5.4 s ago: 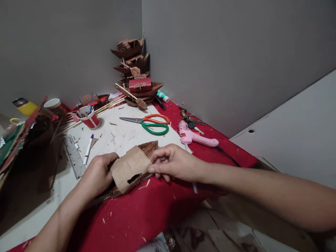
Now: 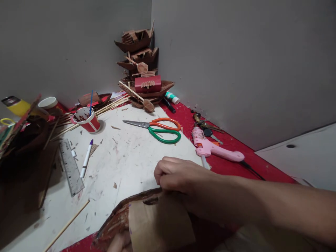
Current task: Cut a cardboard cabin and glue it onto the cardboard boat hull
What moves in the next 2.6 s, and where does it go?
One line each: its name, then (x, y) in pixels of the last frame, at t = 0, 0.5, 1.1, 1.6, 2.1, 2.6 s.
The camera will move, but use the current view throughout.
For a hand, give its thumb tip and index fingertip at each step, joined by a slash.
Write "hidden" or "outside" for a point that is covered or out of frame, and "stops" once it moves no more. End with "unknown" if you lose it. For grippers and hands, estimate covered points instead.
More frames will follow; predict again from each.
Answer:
dark brown cardboard boat hull: (144, 220) (148, 212) (141, 204) (142, 211) (144, 207) (145, 209)
tan cardboard cabin piece: (160, 224) (158, 211) (144, 195) (142, 199) (147, 196) (149, 196)
pink hot glue gun: (211, 147) (211, 147) (212, 148) (226, 182) outside (199, 236)
right hand: (175, 191)/(173, 198) (177, 188)/(171, 192) (214, 157)/(212, 146) unknown

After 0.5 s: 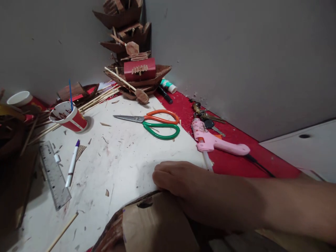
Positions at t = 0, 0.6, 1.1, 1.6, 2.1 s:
dark brown cardboard boat hull: (144, 228) (136, 218) (137, 230) (139, 225) (141, 225)
tan cardboard cabin piece: (156, 225) (139, 206) (137, 214) (142, 210) (145, 209)
pink hot glue gun: (213, 142) (213, 142) (232, 183) outside (204, 246)
right hand: (177, 194)/(171, 201) (218, 154)/(214, 140) unknown

